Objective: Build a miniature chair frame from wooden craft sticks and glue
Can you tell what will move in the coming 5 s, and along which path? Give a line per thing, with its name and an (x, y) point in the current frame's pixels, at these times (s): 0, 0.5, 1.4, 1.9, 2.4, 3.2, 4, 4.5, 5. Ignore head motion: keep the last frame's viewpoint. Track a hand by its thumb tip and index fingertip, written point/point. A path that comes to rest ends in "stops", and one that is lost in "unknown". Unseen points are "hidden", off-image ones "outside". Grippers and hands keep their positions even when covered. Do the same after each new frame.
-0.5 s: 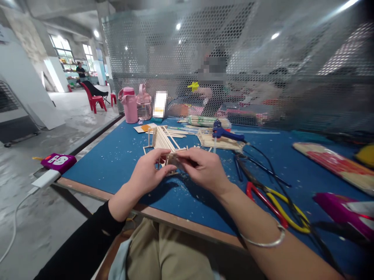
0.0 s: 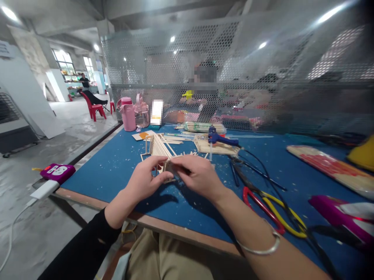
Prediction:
wooden craft stick frame: (159, 153) (162, 164) (157, 167) (156, 166) (157, 165) (158, 165) (157, 160) stops
white and orange card: (170, 165) (179, 164) (165, 164) (164, 163) (164, 162) (170, 162) (188, 174) (195, 182) (196, 183)
left hand: (171, 173)/(169, 161) (169, 149)/(169, 149) (169, 151)/(169, 150) (168, 151)/(169, 150) (168, 151)/(169, 150) (168, 151)/(169, 150) (175, 163)/(171, 157) (167, 171)/(165, 163) (160, 162)/(161, 164)
right hand: (178, 165)/(170, 165) (180, 167)/(173, 162) (174, 164)/(165, 161) (172, 164)/(165, 164) (172, 163)/(167, 162) (174, 164)/(170, 163) (188, 159)/(193, 150) (200, 168)/(198, 160) (258, 194)/(253, 185)

